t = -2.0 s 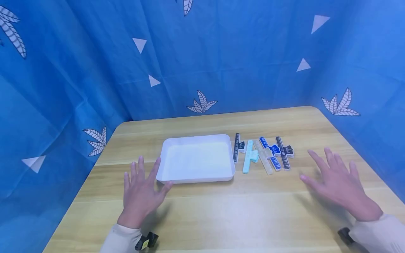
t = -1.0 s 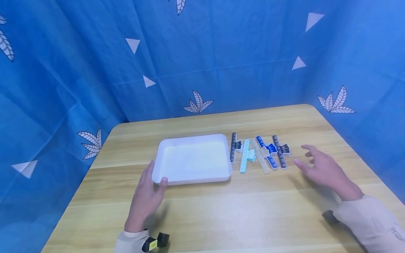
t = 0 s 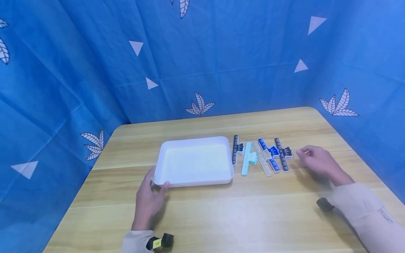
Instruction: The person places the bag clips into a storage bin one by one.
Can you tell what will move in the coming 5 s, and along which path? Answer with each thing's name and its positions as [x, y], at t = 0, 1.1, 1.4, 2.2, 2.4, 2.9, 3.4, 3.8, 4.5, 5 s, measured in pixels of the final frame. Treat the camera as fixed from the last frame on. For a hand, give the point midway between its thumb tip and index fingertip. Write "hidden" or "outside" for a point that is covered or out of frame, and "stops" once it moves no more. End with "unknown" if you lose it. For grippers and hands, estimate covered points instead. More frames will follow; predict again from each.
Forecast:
right hand: [297, 152] [291, 150] stops

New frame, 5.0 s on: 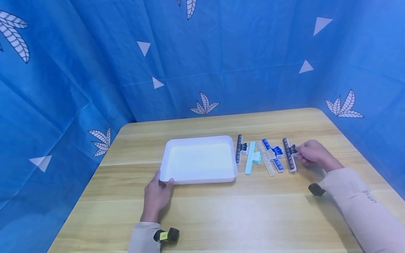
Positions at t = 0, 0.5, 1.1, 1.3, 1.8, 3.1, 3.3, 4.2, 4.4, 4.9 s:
black and clear bag clip: [290, 153] [289, 152] [286, 150] [285, 149] [283, 149] stops
right hand: [296, 153] [295, 150] [292, 148] [291, 148] [288, 148] stops

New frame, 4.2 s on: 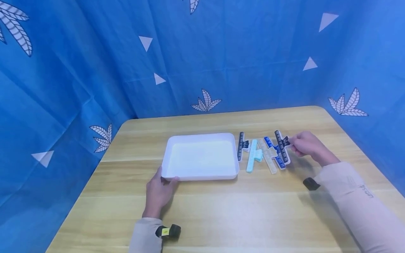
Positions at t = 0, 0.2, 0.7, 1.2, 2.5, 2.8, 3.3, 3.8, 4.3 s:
black and clear bag clip: [283, 145] [282, 146] [283, 147] [280, 145] [279, 144] [279, 143] [278, 141] [275, 140] [271, 140]
right hand: [289, 144] [289, 145] [289, 146] [286, 143] [284, 142] [285, 140] [285, 138] [281, 138] [277, 137]

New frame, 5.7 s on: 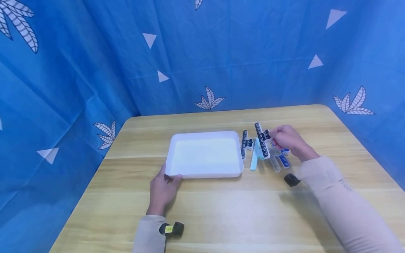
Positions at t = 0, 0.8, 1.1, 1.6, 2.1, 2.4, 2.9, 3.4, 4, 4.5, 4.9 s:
black and clear bag clip: [263, 139] [258, 140] [256, 140] [253, 141] [248, 142] [245, 142] [242, 144] [239, 144] [236, 145] [234, 146] [233, 147]
right hand: [269, 136] [264, 137] [261, 137] [258, 138] [253, 138] [250, 139] [246, 140] [243, 141] [239, 142] [238, 144] [237, 145]

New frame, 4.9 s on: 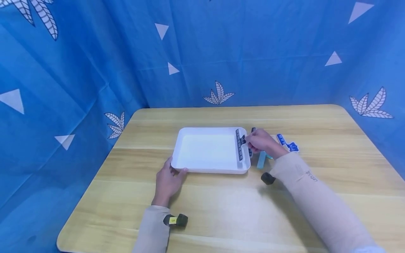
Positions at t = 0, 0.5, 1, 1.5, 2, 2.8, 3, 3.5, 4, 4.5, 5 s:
black and clear bag clip: [240, 144] [238, 145] [237, 146] [236, 147] [236, 149] [236, 149] [236, 149] stops
right hand: [245, 142] [242, 143] [240, 145] [240, 146] [240, 147] [241, 149] [241, 148] [242, 149] [243, 149] [247, 147] [256, 144]

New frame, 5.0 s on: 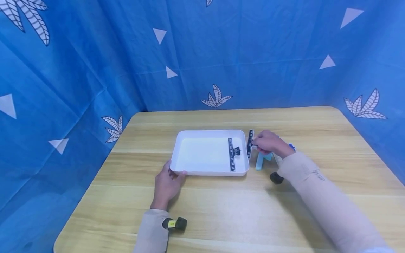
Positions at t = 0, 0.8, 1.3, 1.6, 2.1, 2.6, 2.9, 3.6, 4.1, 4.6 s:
right hand: [253, 146] [268, 143] [280, 142] [284, 142] [289, 144] [291, 146] [294, 147] stops

